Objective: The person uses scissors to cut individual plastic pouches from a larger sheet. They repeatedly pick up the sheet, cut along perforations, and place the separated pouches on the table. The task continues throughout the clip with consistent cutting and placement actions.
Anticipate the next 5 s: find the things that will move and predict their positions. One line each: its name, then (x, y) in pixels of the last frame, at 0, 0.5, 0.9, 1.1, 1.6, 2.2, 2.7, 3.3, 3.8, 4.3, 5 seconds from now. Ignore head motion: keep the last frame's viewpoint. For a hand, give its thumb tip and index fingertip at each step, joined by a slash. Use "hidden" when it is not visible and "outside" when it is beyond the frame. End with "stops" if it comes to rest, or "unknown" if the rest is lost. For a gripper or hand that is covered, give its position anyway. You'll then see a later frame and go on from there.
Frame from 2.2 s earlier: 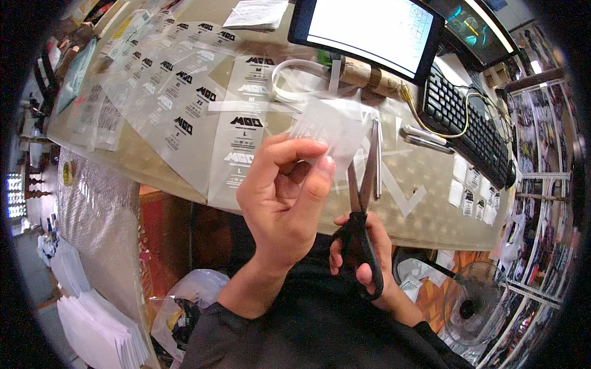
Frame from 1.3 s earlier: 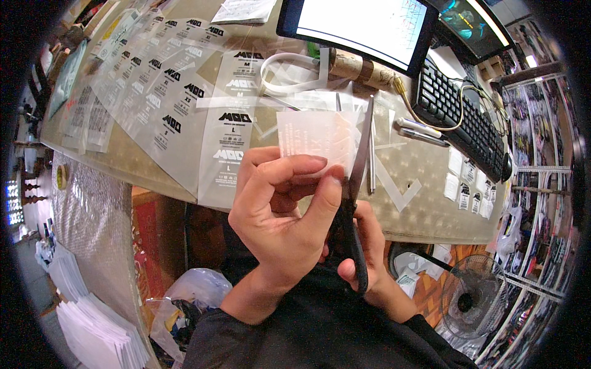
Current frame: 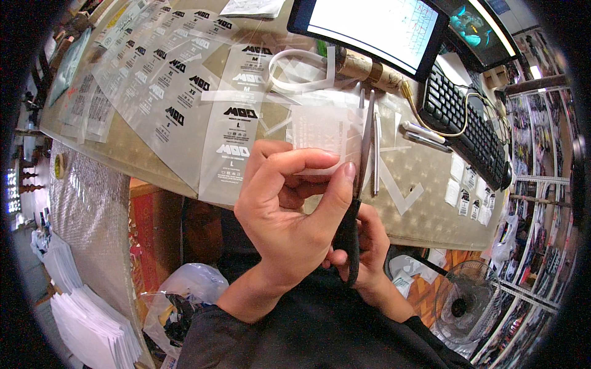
black-handled scissors: (355, 201) (359, 192) (441, 188) (467, 204) (494, 177) (516, 210) (511, 205) (490, 209) (364, 244) (351, 243) (424, 158)
small translucent plastic label: (321, 136) (315, 141) (394, 187) (428, 198) hidden hidden hidden hidden hidden hidden hidden
long printed plastic strip: (236, 125) (236, 125) (236, 125) (236, 125) (236, 125) (236, 125) (222, 120) (198, 107) (287, 132) (287, 160) (281, 172)
left hand: (344, 169)/(326, 160) (326, 176)/(316, 149) (398, 255)/(393, 195) (410, 263)/(416, 217) (291, 210)/(292, 166) (164, 107)/(151, 88) (205, 150)/(194, 125) (190, 132)/(190, 92) (286, 168)/(270, 114) (291, 218)/(284, 162) (131, 191)/(100, 152)
right hand: (327, 260)/(335, 201) (333, 235)/(344, 197) (408, 204)/(432, 182) (443, 209)/(461, 197) (487, 184)/(497, 168) (507, 215)/(517, 205) (498, 208)/(510, 201) (480, 214)/(490, 201) (377, 284)/(347, 247) (362, 277)/(338, 246) (377, 187)/(398, 158)

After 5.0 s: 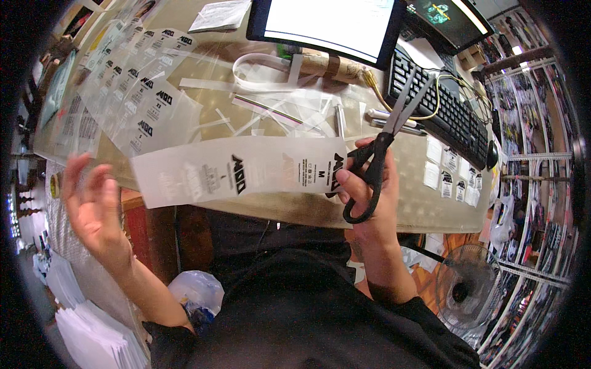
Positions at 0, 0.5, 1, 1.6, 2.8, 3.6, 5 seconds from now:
black-handled scissors: (384, 141) (401, 123) (393, 132) (386, 134) (374, 135) (366, 136) (309, 210)
long printed plastic strip: (249, 169) (276, 152) (279, 151) (272, 152) (255, 157) (251, 156) (243, 142)
left hand: (120, 194)/(93, 164) (196, 232)/(267, 167) (150, 197)/(181, 150) (147, 195)/(177, 159) (241, 225)/(222, 207) (249, 239)/(250, 231) (294, 172)/(231, 122)
right hand: (338, 174)/(359, 145) (363, 142)/(376, 117) (356, 151)/(373, 129) (345, 152)/(364, 131) (334, 156)/(352, 132) (319, 158)/(343, 135) (297, 272)/(295, 200)

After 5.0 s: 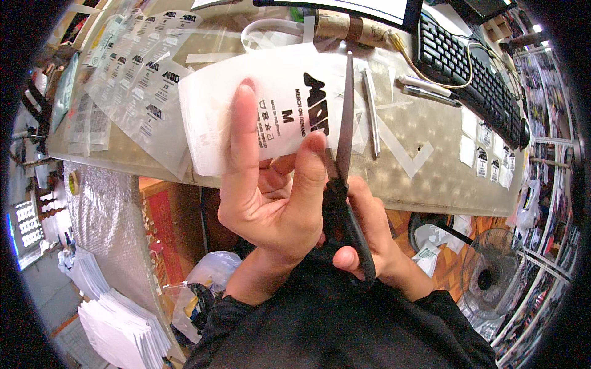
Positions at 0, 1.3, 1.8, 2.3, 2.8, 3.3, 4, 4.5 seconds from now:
black-handled scissors: (337, 189) (341, 186) (339, 184) (358, 198) (327, 225) (328, 222) (327, 223) (327, 217)
long printed plastic strip: (249, 109) (244, 111) (240, 111) (248, 96) (268, 112) (268, 116) (270, 118) (275, 122)
left hand: (317, 144)/(234, 87) (319, 145)/(239, 86) (316, 143)/(237, 85) (271, 130)/(249, 98) (297, 189)/(278, 154) (298, 194)/(283, 159) (297, 194)/(280, 158) (302, 198)/(287, 163)
right hand: (322, 264)/(320, 177) (304, 260)/(323, 179) (303, 257)/(322, 181) (357, 243)/(345, 202) (325, 271)/(319, 230) (319, 270)/(317, 228) (312, 268)/(321, 233) (309, 260)/(318, 227)

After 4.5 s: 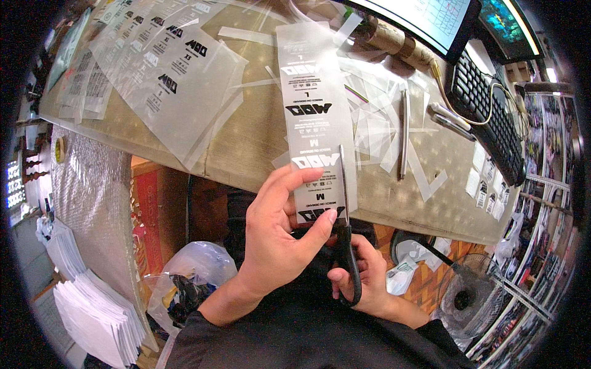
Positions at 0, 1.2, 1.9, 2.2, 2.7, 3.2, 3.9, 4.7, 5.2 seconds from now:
black-handled scissors: (344, 231) (364, 239) (372, 229) (380, 217) (383, 218) (392, 211) (389, 198) (411, 213) (410, 215)
long printed plastic strip: (314, 125) (328, 144) (341, 159) (353, 169) (359, 170) (369, 180) (362, 187) (329, 199) (330, 199)
left hand: (330, 211)/(320, 172) (326, 198)/(292, 95) (344, 214)/(304, 101) (345, 216)/(326, 126) (349, 231)/(338, 146) (353, 241)/(352, 165) (351, 240)/(366, 170) (321, 226)/(363, 169) (321, 225)/(363, 166)
right hand: (323, 273)/(332, 239) (333, 296)/(345, 241) (333, 293)/(350, 234) (342, 286)/(360, 224) (349, 281)/(362, 223) (363, 274)/(372, 214) (358, 254)/(374, 200) (426, 272)/(400, 217) (417, 271)/(401, 217)

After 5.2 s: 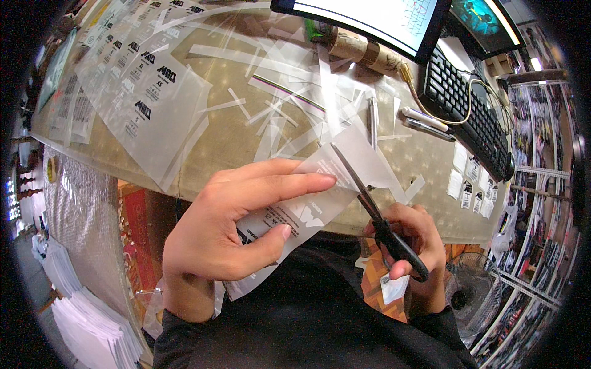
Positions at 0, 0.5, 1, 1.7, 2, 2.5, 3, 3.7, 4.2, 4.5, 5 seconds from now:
black-handled scissors: (380, 225) (379, 223) (374, 211) (405, 127) (377, 124) (434, 133) (276, 260) (246, 226) (248, 226) (249, 224) (341, 184)
long printed plastic strip: (284, 217) (285, 216) (283, 202) (311, 188) (309, 190) (261, 136) (243, 140) (258, 163) (256, 162) (257, 161) (272, 149)
left hand: (278, 241)/(317, 182) (278, 242)/(323, 183) (280, 226)/(318, 170) (307, 205)/(326, 147) (297, 205)/(321, 147) (228, 177)/(223, 122) (193, 172)/(190, 160) (215, 192)/(204, 177) (214, 192)/(204, 176) (215, 190)/(205, 176) (235, 211)/(206, 154)
right hand: (388, 282)/(373, 227) (380, 282)/(374, 227) (374, 265)/(371, 216) (364, 182)/(388, 135) (349, 175)/(367, 128) (407, 158)/(418, 129) (290, 301)/(273, 267) (247, 268)/(243, 234) (246, 270)/(246, 235) (245, 268)/(244, 234) (291, 238)/(316, 187)

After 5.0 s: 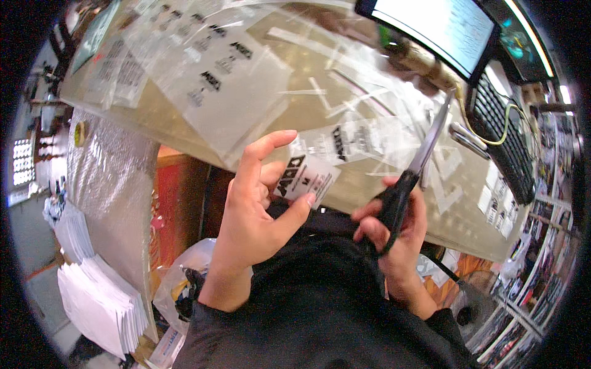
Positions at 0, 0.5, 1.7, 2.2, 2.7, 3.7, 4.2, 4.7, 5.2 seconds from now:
black-handled scissors: (406, 182) (514, 217) (520, 200) (532, 211) (321, 232) (311, 209) (313, 210) (351, 207) (360, 221)
long printed plastic strip: (344, 142) (344, 142) (315, 132) (332, 133) (306, 140) (312, 154) (311, 154) (329, 143) (329, 143)
plastic label with black M print: (306, 179) (489, 200) (501, 185) hidden hidden hidden hidden hidden hidden
plastic label with white M print: hidden hidden hidden hidden hidden hidden hidden (268, 167) (304, 170)
left hand: (308, 194)/(289, 135) (305, 166)/(311, 126) (276, 153)/(279, 119) (287, 151)/(286, 121) (275, 168)/(267, 142) (283, 177)/(272, 153) (283, 176)/(274, 153) (277, 174)/(252, 148) (299, 183)/(298, 171)
right hand: (357, 226)/(380, 181) (495, 220)/(507, 211) (510, 200)/(518, 202) (521, 213)/(527, 206) (338, 273)/(314, 241) (308, 253)/(305, 217) (306, 252)/(306, 217) (340, 250)/(339, 216) (354, 266)/(350, 228)

